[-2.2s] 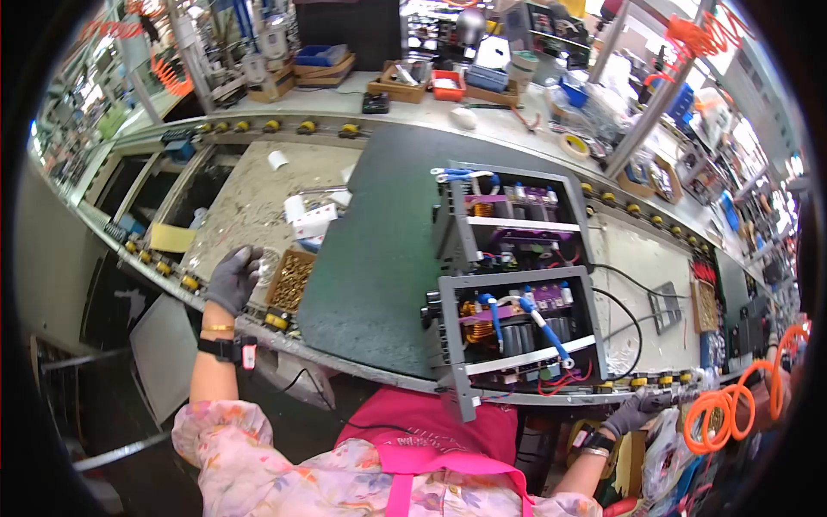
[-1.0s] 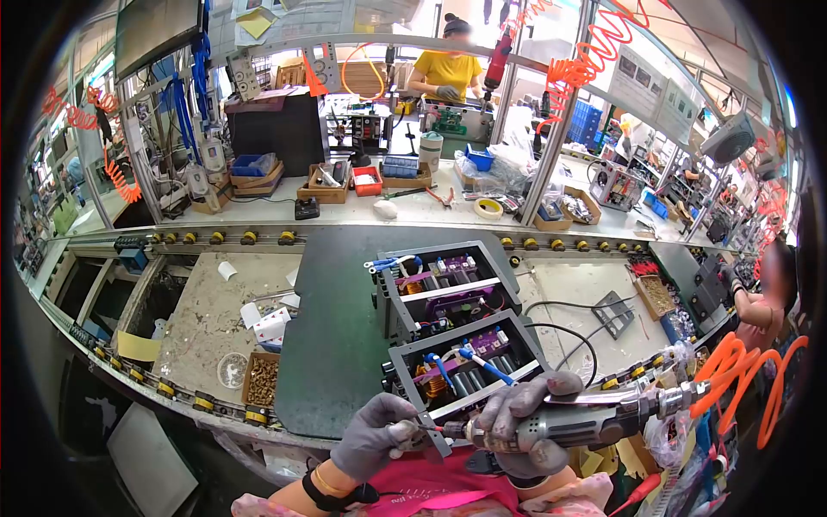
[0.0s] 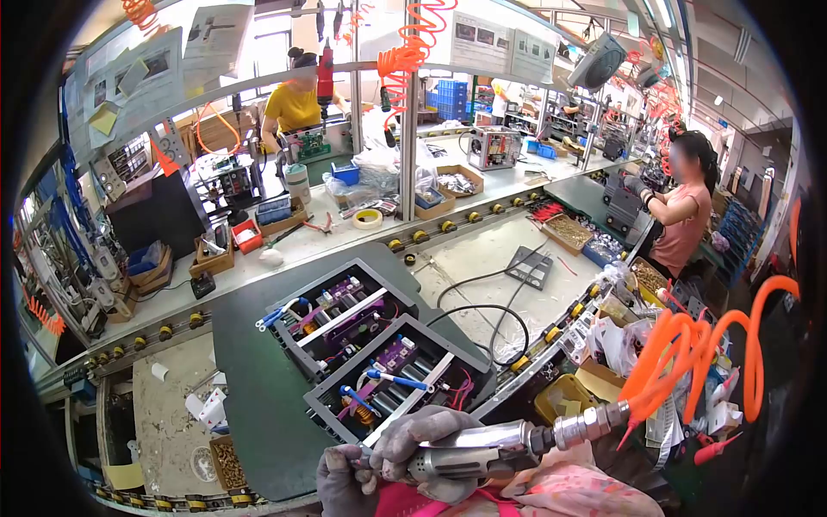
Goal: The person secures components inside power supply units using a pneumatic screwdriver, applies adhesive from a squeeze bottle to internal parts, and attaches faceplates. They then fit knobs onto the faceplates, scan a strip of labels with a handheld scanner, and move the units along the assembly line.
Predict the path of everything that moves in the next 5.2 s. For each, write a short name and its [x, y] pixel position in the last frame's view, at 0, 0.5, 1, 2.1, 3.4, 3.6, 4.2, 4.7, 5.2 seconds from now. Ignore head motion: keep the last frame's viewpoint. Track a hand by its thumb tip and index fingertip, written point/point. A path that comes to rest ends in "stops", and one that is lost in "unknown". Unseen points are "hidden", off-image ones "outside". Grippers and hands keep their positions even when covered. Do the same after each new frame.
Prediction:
pneumatic screwdriver with orange coiled hose: [465, 459] [455, 483] [401, 410] [367, 390] [335, 365] [308, 328] [262, 286] [263, 292] [277, 265]
left hand: [328, 447]/[354, 448] [325, 447]/[356, 455] [364, 463]/[325, 425] [378, 449]/[352, 433] [292, 437]/[293, 417] [276, 413]/[282, 397] [256, 357]/[275, 362] [255, 355]/[275, 364] [303, 364]/[273, 337]
right hand: [427, 488]/[412, 432] [420, 511]/[404, 460] [392, 441]/[380, 329] [349, 441]/[318, 386] [329, 388]/[299, 307] [310, 332]/[268, 244] [257, 302]/[239, 247] [252, 314]/[241, 257] [261, 289]/[253, 251]

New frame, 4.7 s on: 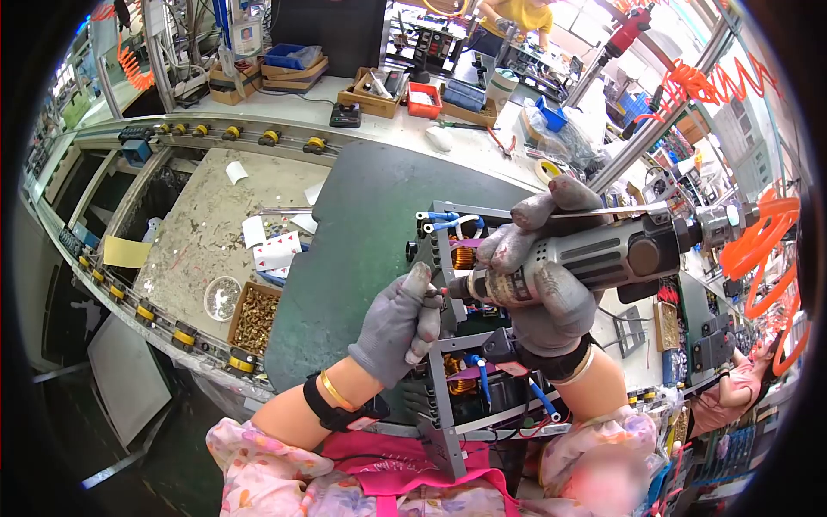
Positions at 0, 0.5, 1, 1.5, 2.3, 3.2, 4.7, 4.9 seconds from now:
pneumatic screwdriver with orange coiled hose: [581, 262] [563, 210] [545, 200] [532, 192] [696, 444] [681, 502] [670, 495] [672, 492]
left hand: [415, 268]/[435, 296] [452, 304]/[436, 249] [467, 302]/[449, 246] [466, 304]/[442, 246] [258, 308]/[249, 299] [244, 296]/[252, 293] [481, 395]/[491, 396] [536, 422]/[537, 424]
right hand: [542, 279]/[560, 175] [524, 220]/[530, 158] [504, 218]/[506, 159] [486, 212]/[491, 163] [727, 448]/[736, 411] [664, 508]/[695, 470] [663, 509]/[710, 449] [661, 503]/[715, 446]

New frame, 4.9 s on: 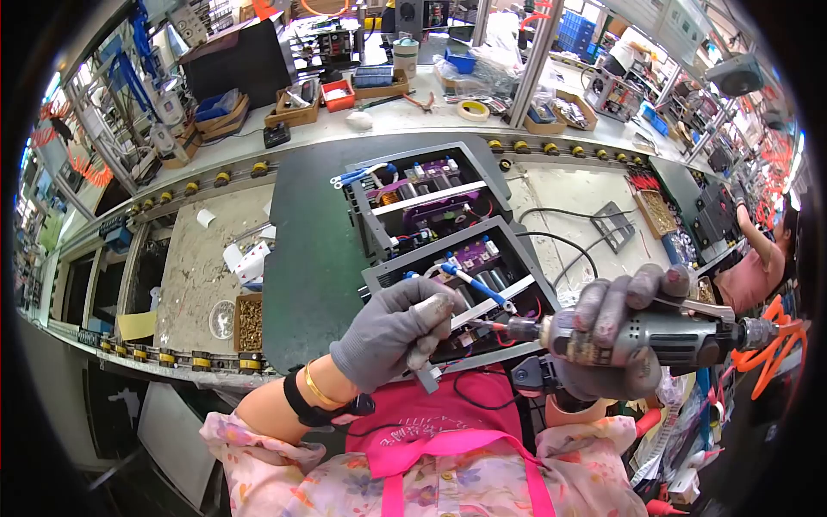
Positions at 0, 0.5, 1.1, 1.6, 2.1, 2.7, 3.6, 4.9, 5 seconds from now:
pneumatic screwdriver with orange coiled hose: [646, 339] [638, 327] [676, 310] [637, 258] [577, 237] [535, 168] [575, 171] [636, 255] [636, 260]
blue and white cable with ring terminal: [481, 287] [481, 287] [476, 285] [477, 259] [474, 256] [468, 252] [460, 245] stops
left hand: [441, 296]/[457, 304] [474, 286]/[488, 312] [479, 286]/[483, 250] [479, 264]/[455, 264] [472, 263]/[443, 265] [452, 253]/[454, 245] [437, 231]/[445, 235] [462, 237]/[480, 268] [463, 236]/[477, 269]
right hand: [638, 358]/[680, 261] [627, 350]/[661, 253] [674, 323]/[708, 244] [607, 255]/[636, 204] [531, 229]/[559, 186] [498, 191]/[504, 156] [524, 182]/[538, 139] [609, 259]/[633, 183] [608, 266]/[634, 188]

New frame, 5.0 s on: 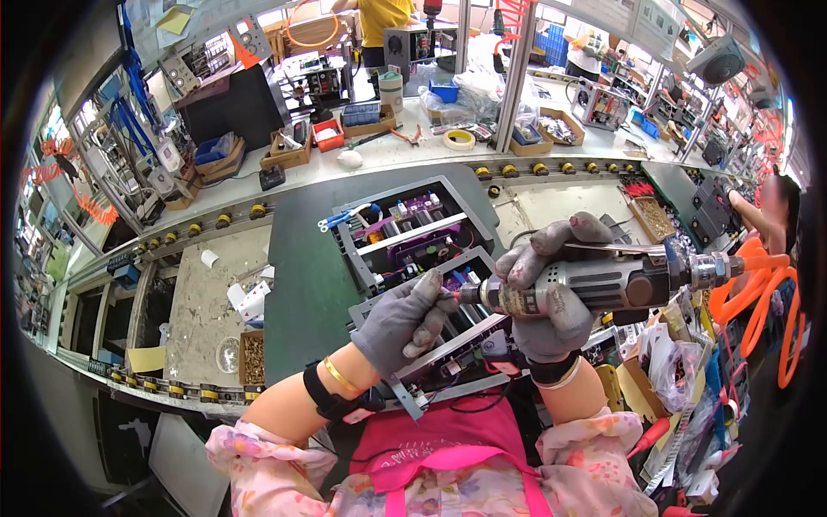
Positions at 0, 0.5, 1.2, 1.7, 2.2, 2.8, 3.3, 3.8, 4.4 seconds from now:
pneumatic screwdriver with orange coiled hose: [588, 286] [594, 287] [533, 297] [504, 221] [478, 204] [486, 191] [549, 247] [517, 265] [461, 208]
blue and white cable with ring terminal: hidden [413, 332] [441, 289] [443, 296] [433, 291] [416, 304] stops
left hand: [432, 273]/[448, 303] [409, 327]/[413, 312] [434, 305]/[422, 301] [431, 307]/[426, 296] [416, 293]/[413, 285] [395, 259]/[400, 263] [384, 283]/[398, 297] [379, 268]/[403, 289] [352, 229]/[372, 263]
right hand: [557, 295]/[581, 212] [584, 299]/[609, 211] [478, 297]/[504, 249] [457, 241]/[466, 197] [444, 236]/[446, 201] [452, 226]/[452, 182] [539, 250]/[535, 161] [498, 269]/[513, 169] [428, 218]/[430, 137]

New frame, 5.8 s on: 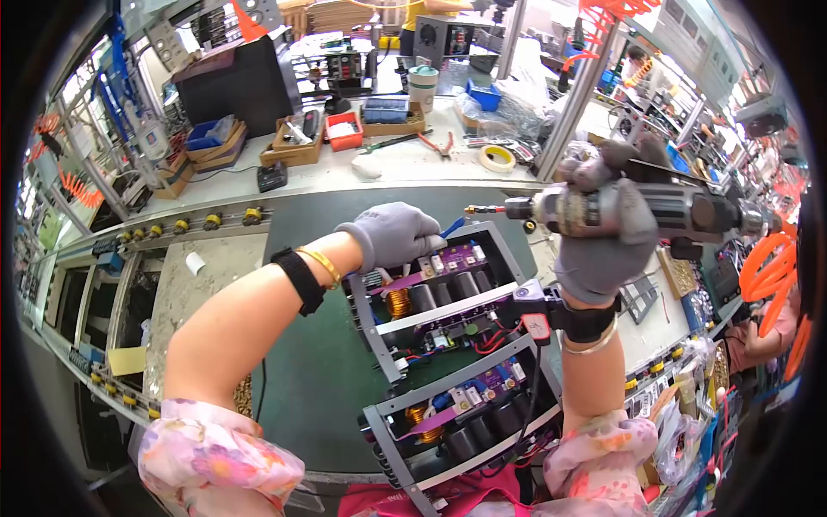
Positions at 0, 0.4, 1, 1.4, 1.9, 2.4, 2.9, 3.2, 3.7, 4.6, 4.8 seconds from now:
pneumatic screwdriver with orange coiled hose: [633, 211] [587, 201] [545, 174] [525, 161] [506, 163] [541, 149] [569, 185] [561, 193] [612, 203] [549, 204] [526, 203]
blue and white cable with ring terminal: [452, 227] [459, 230] [460, 260] [460, 251] [458, 247] hidden hidden hidden hidden hidden hidden
blue and white cable with ring terminal: [355, 269] [355, 269] [355, 269] [355, 269] [355, 269] [355, 269] [355, 269] [355, 269] [355, 269] [438, 246] [440, 252]
left hand: [438, 245]/[433, 244] [451, 246]/[433, 254] [444, 264]/[432, 264] [443, 244]/[439, 227] [438, 243]/[432, 238] [396, 247]/[406, 246] [384, 244]/[411, 253] [396, 237]/[421, 255] [321, 276]/[342, 238] [436, 251]/[428, 248] [431, 263]/[426, 254]
right hand: [634, 195]/[646, 132] [532, 188]/[572, 140] [500, 190]/[515, 155] [487, 179]/[497, 158] [467, 188]/[478, 166] [499, 163]/[520, 122] [522, 193]/[544, 141] [508, 197]/[541, 146] [554, 194]/[598, 145] [493, 202]/[524, 149] [466, 211]/[486, 162]

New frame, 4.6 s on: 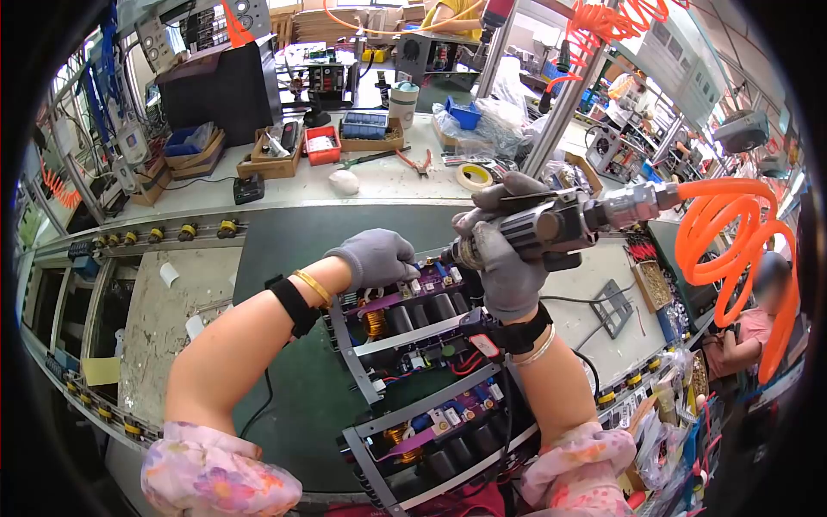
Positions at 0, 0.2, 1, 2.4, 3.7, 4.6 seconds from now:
pneumatic screwdriver with orange coiled hose: [532, 230] [509, 229] [484, 180] [619, 201] [627, 412] [634, 410]
blue and white cable with ring terminal: [416, 266] [417, 273] [414, 281] [398, 274] stops
left hand: [414, 273]/[406, 269] [410, 285]/[404, 275] [397, 284]/[385, 263] [372, 257]/[362, 247] [194, 429]/[196, 417] [359, 488]/[336, 447]
right hand: [477, 228]/[509, 174] [448, 236]/[471, 187] [446, 199]/[452, 171] [557, 246]/[558, 183] [625, 411]/[648, 403] [646, 495]/[662, 483]

